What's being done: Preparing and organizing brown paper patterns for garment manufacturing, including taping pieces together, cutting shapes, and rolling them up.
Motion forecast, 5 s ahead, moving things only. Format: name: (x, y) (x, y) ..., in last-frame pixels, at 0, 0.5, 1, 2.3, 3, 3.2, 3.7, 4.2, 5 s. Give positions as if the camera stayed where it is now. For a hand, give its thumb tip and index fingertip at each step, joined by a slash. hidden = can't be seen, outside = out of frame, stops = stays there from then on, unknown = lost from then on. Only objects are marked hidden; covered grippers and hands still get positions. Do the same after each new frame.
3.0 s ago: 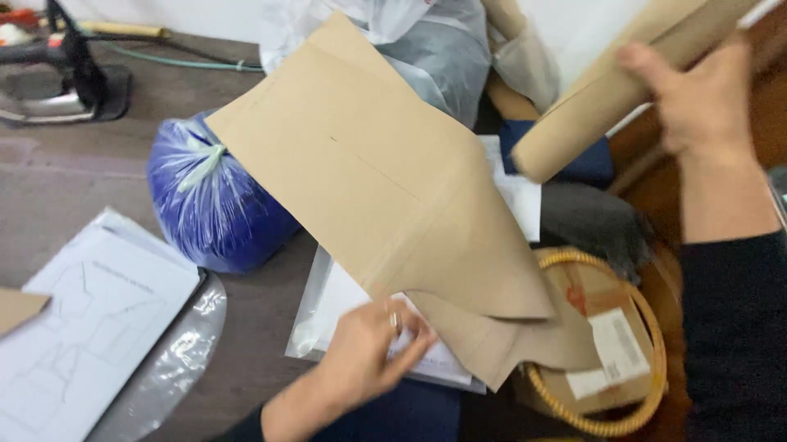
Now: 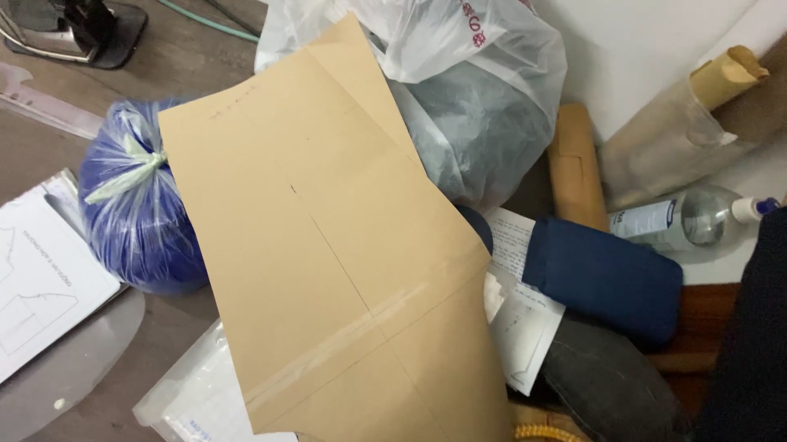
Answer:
brown paper sleeve pattern: (338, 264) (338, 264) (338, 264) outside outside outside outside outside outside
taped brown paper bodice pattern: (363, 61) (363, 61) hidden hidden outside outside outside outside outside

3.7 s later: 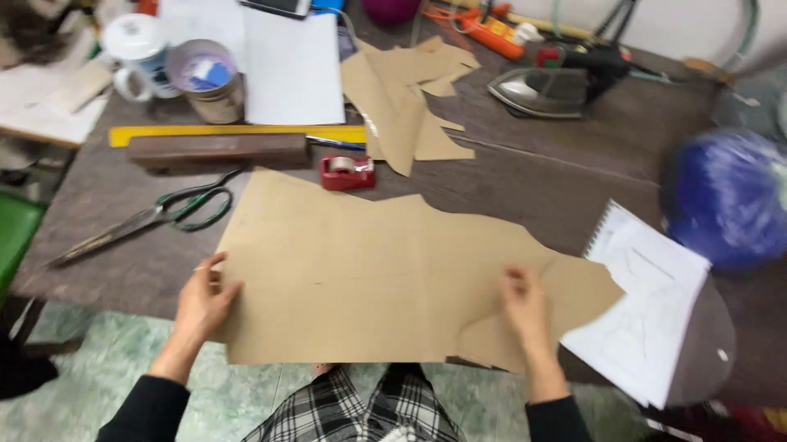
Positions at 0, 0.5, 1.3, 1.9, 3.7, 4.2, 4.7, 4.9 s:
brown paper sleeve pattern: (387, 276) (375, 277) (400, 275) (405, 245) hidden hidden (283, 283) (335, 282)
taped brown paper bodice pattern: (572, 295) (569, 292) (569, 292) (569, 292) (461, 260) (468, 252) (507, 305) (517, 328)
left hand: (238, 285)/(225, 255) (235, 276)/(222, 271) (270, 236)/(258, 230) (236, 255)/(234, 232) unknown
right hand: (505, 280)/(507, 271) (514, 271)/(517, 275) (536, 320)/(537, 325) (562, 331)/(571, 317) (552, 315)/(558, 313) (551, 308)/(559, 304) (542, 311)/(546, 329) (548, 301)/(530, 305)

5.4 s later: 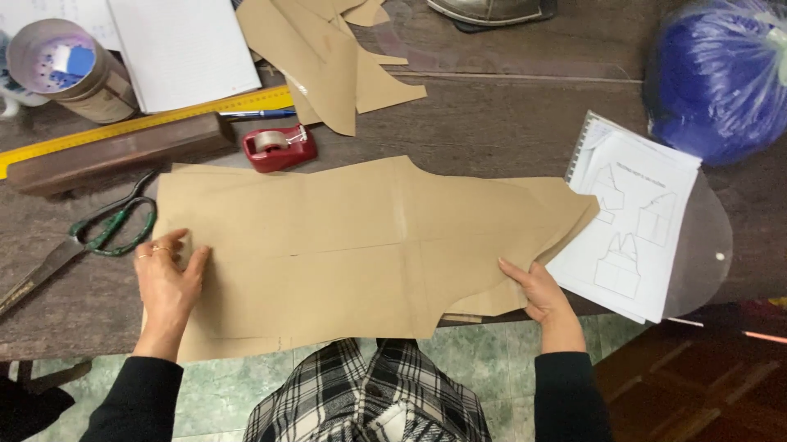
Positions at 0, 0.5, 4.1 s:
brown paper sleeve pattern: (357, 252) (500, 251) outside
taped brown paper bodice pattern: (492, 298) (610, 313) hidden
brown paper pattern with dart slit: (346, 288) (237, 260) (273, 267)
left hand: (203, 249)/(182, 243) (183, 261)/(170, 252) (129, 280)/(129, 278)
right hand: (500, 260)/(497, 250) (619, 295)/(625, 276) unknown

